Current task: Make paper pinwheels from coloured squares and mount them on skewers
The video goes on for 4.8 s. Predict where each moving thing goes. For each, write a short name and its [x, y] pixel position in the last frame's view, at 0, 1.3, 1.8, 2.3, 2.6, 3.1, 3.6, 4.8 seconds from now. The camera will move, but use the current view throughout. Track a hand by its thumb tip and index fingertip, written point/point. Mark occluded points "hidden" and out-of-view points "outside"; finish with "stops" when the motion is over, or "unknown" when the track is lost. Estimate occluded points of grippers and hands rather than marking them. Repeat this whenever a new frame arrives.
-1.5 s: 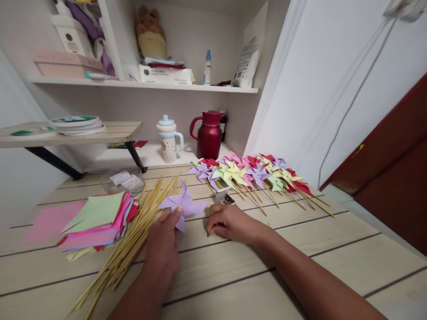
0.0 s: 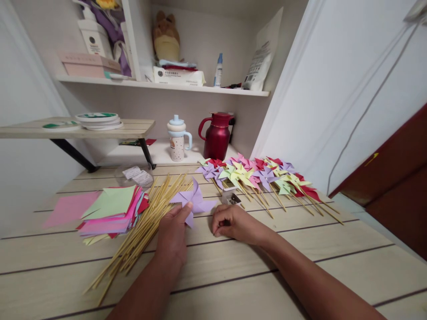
purple paper pinwheel: [193, 203] [194, 202] [188, 200] [193, 200] [199, 200] [203, 201] [208, 203] [210, 202]
left hand: [195, 203]/[195, 203] [197, 203]/[196, 205] [191, 202]/[191, 204] [193, 203]/[192, 209] [199, 204]/[196, 211] [202, 206]/[202, 208] [207, 209]/[206, 211] [209, 210]/[208, 212]
right hand: [215, 233]/[215, 237] [213, 236]/[211, 238] [208, 235]/[209, 237] [215, 215]/[216, 219] [217, 208]/[217, 211] [211, 214]/[212, 218] [214, 210]/[215, 213] [215, 210]/[216, 213]

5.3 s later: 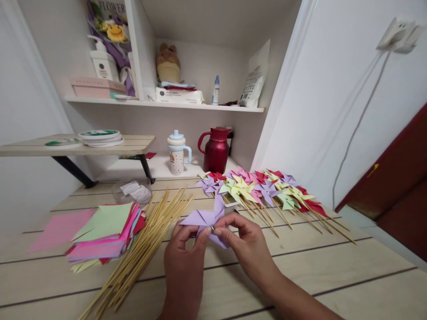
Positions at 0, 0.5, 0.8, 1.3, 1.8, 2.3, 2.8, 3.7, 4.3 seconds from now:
purple paper pinwheel: [211, 223] [211, 223] [211, 223] [214, 228] [217, 229] [219, 228] [219, 225] [232, 253] [232, 255]
left hand: [209, 229]/[207, 232] [208, 228]/[208, 231] [209, 229]/[208, 231] [208, 230]/[208, 230] [206, 232]/[208, 227] [208, 230]/[210, 231] [212, 230]/[212, 231] [209, 252]/[221, 245] [213, 249]/[226, 246]
right hand: [215, 228]/[218, 230] [216, 228]/[226, 199] [214, 228]/[213, 214] [215, 229]/[214, 226] [216, 230]/[216, 229] [217, 227]/[218, 227] [218, 225]/[217, 221] [233, 241]/[231, 237] [233, 238]/[229, 245]

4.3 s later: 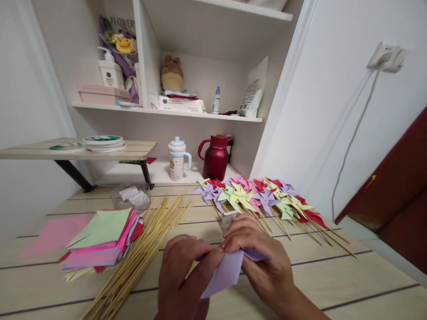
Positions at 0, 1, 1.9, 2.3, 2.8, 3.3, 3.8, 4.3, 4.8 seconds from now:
purple paper pinwheel: [230, 266] [238, 223] [235, 228] stops
bamboo skewer: hidden hidden hidden hidden hidden [172, 208] [164, 213] [158, 209] [178, 209]
left hand: [212, 259]/[224, 256] [171, 223]/[180, 213] [164, 221]/[168, 218] [167, 225]/[165, 225] [163, 220]/[163, 224] [166, 216]/[169, 214] [163, 215]/[168, 212] [152, 216]/[157, 211] [174, 215]/[177, 213]
right hand: [232, 248]/[227, 255] [239, 219]/[238, 218] [233, 224]/[234, 221] [234, 221]/[235, 219] [233, 222]/[233, 221] [231, 224]/[231, 222] [231, 224]/[231, 223] [230, 226]/[231, 226] [232, 223]/[234, 221]

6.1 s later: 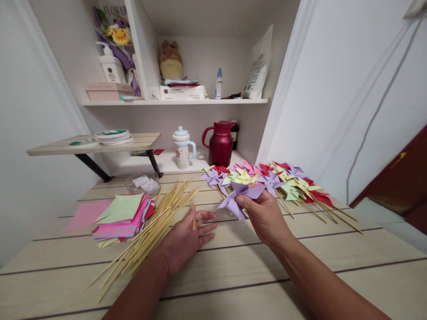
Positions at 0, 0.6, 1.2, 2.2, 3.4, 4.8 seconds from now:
purple paper pinwheel: [238, 198] [236, 200] [245, 191] [249, 189] [232, 193] [238, 200]
bamboo skewer: [194, 220] [200, 221] [206, 206] [201, 221] [201, 214] [198, 209]
left hand: [202, 209]/[209, 215] [207, 224]/[210, 216] [208, 221]/[207, 208] [198, 220]/[200, 227] [197, 216]/[200, 220] [202, 204]/[204, 203]
right hand: [237, 197]/[240, 192] [235, 200]/[239, 197] [244, 191]/[246, 188] [249, 190]/[248, 186] [231, 195]/[231, 189] [237, 199]/[238, 195]

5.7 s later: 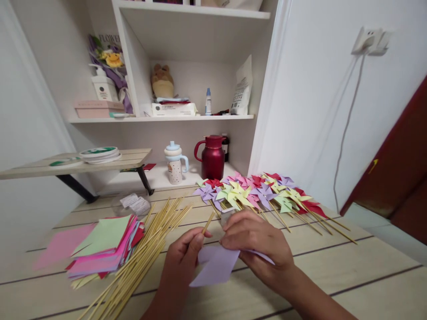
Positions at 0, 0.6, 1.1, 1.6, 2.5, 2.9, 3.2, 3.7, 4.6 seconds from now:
purple paper pinwheel: [223, 260] [227, 249] [229, 244] [229, 241] [230, 249] [230, 252] [231, 253] [232, 257] [230, 253]
bamboo skewer: [203, 232] [205, 234] [210, 240] [210, 239] [208, 241] [207, 243] stops
left hand: [204, 233]/[208, 239] [208, 241]/[210, 254] [210, 248]/[216, 252] [208, 249]/[216, 246] [202, 253]/[208, 245] [199, 257]/[206, 246] [200, 259]/[207, 246] [198, 256]/[207, 247] [199, 258]/[206, 241]
right hand: [231, 249]/[220, 249] [234, 240]/[224, 240] [235, 235]/[227, 236] [234, 234]/[228, 234] [235, 239]/[229, 241] [236, 241]/[235, 241] [239, 241]/[232, 234] [239, 242]/[230, 239] [239, 243]/[233, 233]

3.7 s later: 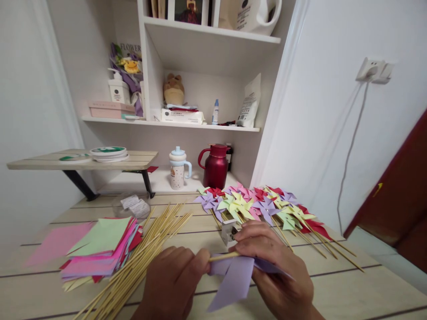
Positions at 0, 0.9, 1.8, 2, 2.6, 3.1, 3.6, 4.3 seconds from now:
purple paper pinwheel: [238, 271] [236, 267] [236, 264] [236, 263] [234, 255] [226, 243] [206, 220] [183, 216]
bamboo skewer: [211, 259] [211, 257] [213, 258] [213, 258] [214, 251] [208, 245] [196, 248] [187, 253]
metal thumbtack: hidden hidden hidden hidden hidden hidden [206, 220] [183, 215]
left hand: [202, 267]/[211, 258] [204, 269]/[210, 251] [203, 269]/[211, 252] [203, 267]/[211, 251] [206, 264]/[213, 249] [201, 258]/[209, 244] [203, 237]/[206, 255] [190, 233]/[189, 233]
right hand: [245, 256]/[237, 252] [245, 257]/[240, 246] [248, 252]/[239, 251] [249, 252]/[240, 253] [247, 244]/[237, 245] [238, 238]/[239, 220] [246, 240]/[249, 216] [198, 262]/[201, 272]

